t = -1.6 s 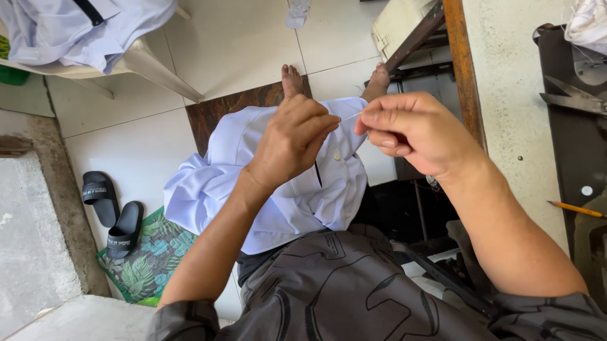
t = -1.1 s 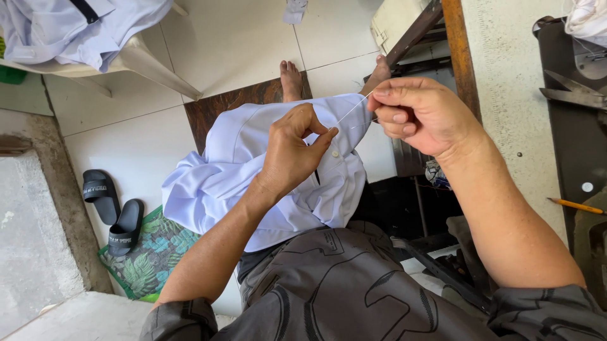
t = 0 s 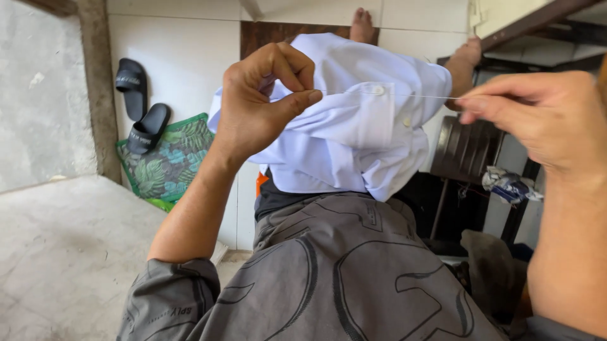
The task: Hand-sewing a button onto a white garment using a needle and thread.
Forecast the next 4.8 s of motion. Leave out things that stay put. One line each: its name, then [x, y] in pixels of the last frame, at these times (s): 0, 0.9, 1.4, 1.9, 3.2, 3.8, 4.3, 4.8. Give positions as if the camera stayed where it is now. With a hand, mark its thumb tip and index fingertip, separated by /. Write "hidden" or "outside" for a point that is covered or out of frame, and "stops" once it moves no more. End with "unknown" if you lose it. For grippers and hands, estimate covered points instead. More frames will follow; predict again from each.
white uniform shirt with patches: [337, 123] [309, 123] [324, 77] [326, 145] [457, 76] [340, 92] [347, 94] [348, 98]
needle with white thread: [394, 95] hidden hidden hidden hidden hidden hidden [362, 130]
left hand: [320, 102]/[296, 101] [210, 149]/[245, 141] [170, 40]/[191, 45] outside [364, 89]/[355, 54] [287, 101]/[277, 105] [295, 91]/[285, 88] [306, 87]/[290, 88]
right hand: [476, 102]/[469, 94] [371, 84]/[370, 87] outside outside outside [318, 105]/[315, 102] [356, 149]/[355, 148] [364, 137]/[367, 137]

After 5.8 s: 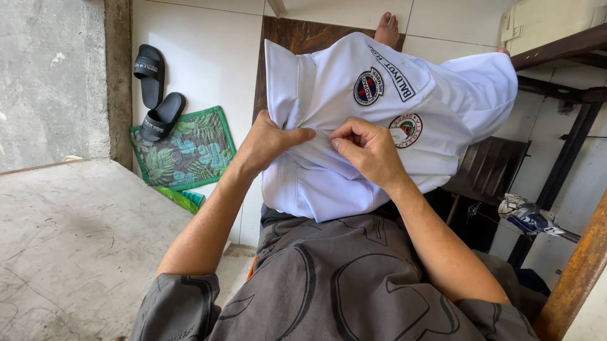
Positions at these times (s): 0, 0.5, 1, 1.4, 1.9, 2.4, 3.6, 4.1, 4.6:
white uniform shirt with patches: [365, 118] [366, 114] [372, 141] [379, 133] [365, 172] [349, 150] [353, 147] [358, 157] [362, 159]
needle with white thread: [327, 136] [327, 135] [340, 149] [360, 170] [332, 160] hidden [341, 182] [345, 204] [346, 205]
left hand: [320, 137]/[304, 126] [315, 137]/[305, 131] [320, 155]/[314, 146] [281, 158]/[305, 121] [324, 152]/[327, 130] [321, 180]/[331, 174] [325, 212]/[340, 203] [324, 213]/[337, 212] [325, 214]/[338, 215]
right hand: [335, 145]/[331, 143] [337, 144]/[332, 140] [369, 129]/[348, 82] [465, 110]/[449, 73] [407, 143]/[411, 129] [396, 186]/[377, 174] [351, 168]/[347, 169] [354, 205]/[348, 206] [356, 205]/[349, 211]

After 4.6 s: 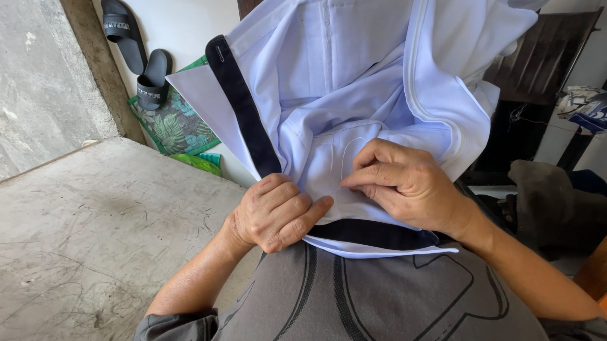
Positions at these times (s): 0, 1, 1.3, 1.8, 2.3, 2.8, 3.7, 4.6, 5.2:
white uniform shirt with patches: [351, 118] [346, 113] [356, 107] [331, 86] [334, 89] [355, 126] [344, 105] [325, 111] [335, 124]
needle with white thread: [340, 183] hidden hidden hidden hidden hidden [293, 153] [305, 169] [374, 203]
small white button: hidden hidden hidden outside outside [563, 120] [276, 180] [278, 142] [290, 150]
left hand: [311, 210]/[331, 201] [332, 193]/[336, 181] [315, 151]/[322, 148] [258, 77]/[267, 49] [247, 112]/[260, 87] [296, 133]/[289, 125] [292, 139]/[291, 137] [291, 130]/[287, 116] [285, 137]/[293, 128]
right hand: [355, 180]/[346, 190] [341, 199]/[339, 207] [403, 140]/[387, 144] [597, 94]/outside outside [566, 112]/[589, 94] [296, 154]/[287, 146] [322, 152]/[314, 157] [441, 236]/[461, 206]

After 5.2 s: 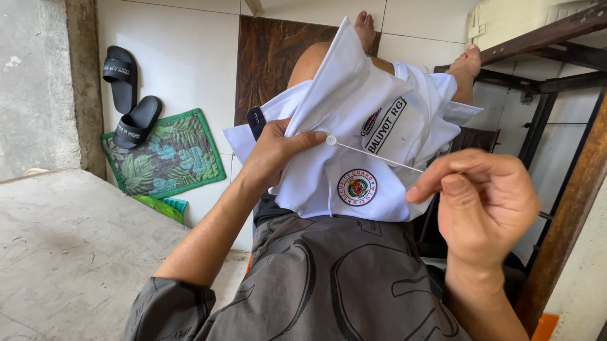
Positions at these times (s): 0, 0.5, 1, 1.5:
needle with white thread: [403, 166] [360, 156] [338, 155] [340, 157]
left hand: [319, 138]/[320, 138] [321, 140]/[322, 135] [328, 144]/[321, 139] [330, 149]/[322, 142]
right hand: [449, 182]/[460, 166] [364, 168]/[360, 159] [343, 162]/[340, 159] [347, 165]/[342, 161]

